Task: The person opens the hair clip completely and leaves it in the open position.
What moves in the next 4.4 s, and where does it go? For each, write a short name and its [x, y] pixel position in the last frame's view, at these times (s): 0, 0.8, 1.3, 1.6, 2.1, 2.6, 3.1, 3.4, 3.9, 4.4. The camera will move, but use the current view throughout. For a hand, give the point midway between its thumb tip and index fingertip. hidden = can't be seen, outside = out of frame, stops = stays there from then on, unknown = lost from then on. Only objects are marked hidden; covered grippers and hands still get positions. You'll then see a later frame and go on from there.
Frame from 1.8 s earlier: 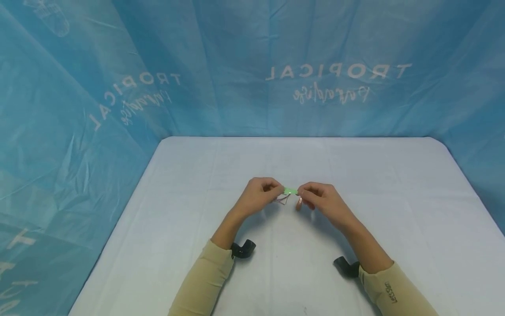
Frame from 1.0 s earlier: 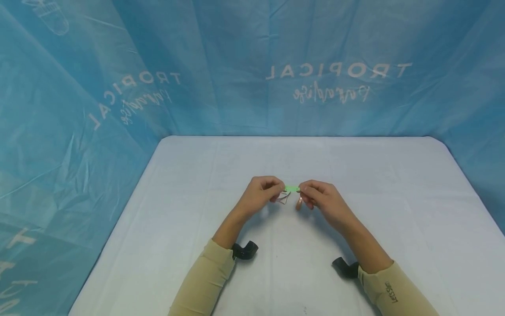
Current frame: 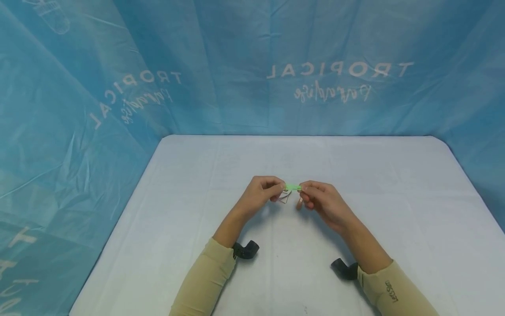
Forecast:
green hair clip: [293, 187] [293, 193] [288, 198] [285, 201] [281, 203] [282, 205] hidden hidden hidden hidden
left hand: [287, 187] [286, 195] [282, 201] [279, 203] [275, 203] [275, 203] [290, 208] [296, 207] [299, 206] [299, 204]

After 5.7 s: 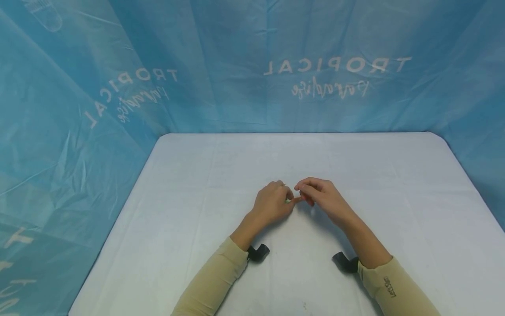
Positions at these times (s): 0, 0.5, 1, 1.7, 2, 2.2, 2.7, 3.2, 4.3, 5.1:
orange hair clip: [298, 199] [298, 199] [297, 199] [297, 197] [297, 194] [297, 193] [296, 190] [297, 186] [299, 181] [295, 183]
left hand: [294, 201] [294, 201] [292, 200] [291, 197] [291, 196] [291, 196] [291, 194] [292, 189] [293, 185] [290, 185]
right hand: [300, 189] [301, 187] [302, 187] [307, 187] [307, 188] [306, 188] [306, 191] [307, 187] stops

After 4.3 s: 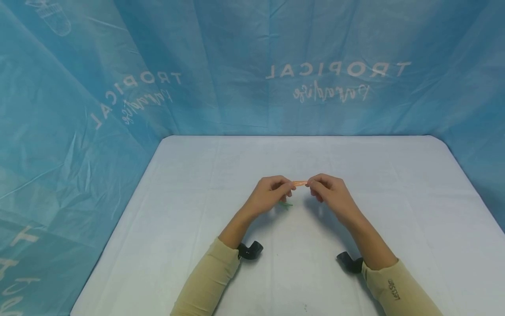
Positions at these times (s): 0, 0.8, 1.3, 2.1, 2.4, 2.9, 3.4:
right hand: [309, 184] [306, 186] [306, 186] [305, 187] [305, 187] [305, 183] [320, 172]

